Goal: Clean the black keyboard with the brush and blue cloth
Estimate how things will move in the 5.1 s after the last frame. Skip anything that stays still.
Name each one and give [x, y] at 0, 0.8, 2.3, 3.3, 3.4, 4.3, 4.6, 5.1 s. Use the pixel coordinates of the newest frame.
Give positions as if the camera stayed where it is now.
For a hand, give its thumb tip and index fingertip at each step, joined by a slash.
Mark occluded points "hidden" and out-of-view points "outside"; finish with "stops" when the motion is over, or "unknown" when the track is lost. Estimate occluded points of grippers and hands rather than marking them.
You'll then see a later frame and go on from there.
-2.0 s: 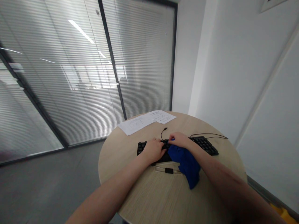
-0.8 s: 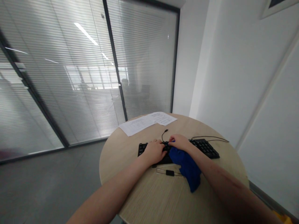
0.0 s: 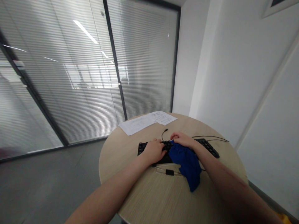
left hand: [166, 151]/[164, 149] [166, 151]/[164, 148] [166, 151]/[165, 145] [166, 151]/[165, 142] stops

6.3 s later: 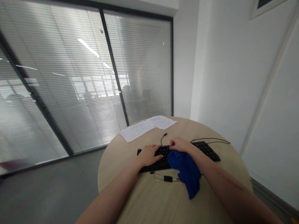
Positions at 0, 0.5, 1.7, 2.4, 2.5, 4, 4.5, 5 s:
right hand: [171, 149]/[171, 148] [171, 148]/[171, 147] [176, 148]/[176, 147] [175, 148]/[175, 147] [175, 147]/[175, 147] [177, 148]/[177, 146] stops

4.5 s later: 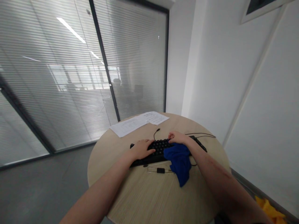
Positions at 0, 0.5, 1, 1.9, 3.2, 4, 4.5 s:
blue cloth: [179, 161] [180, 161] [180, 162] [180, 160] [180, 158] [202, 166] [201, 165]
right hand: [170, 143]/[169, 140] [170, 142]/[169, 141] [171, 142]/[169, 142] [174, 142]/[175, 142] [177, 128]/[179, 130] [181, 137]/[181, 137] [183, 139]/[182, 139]

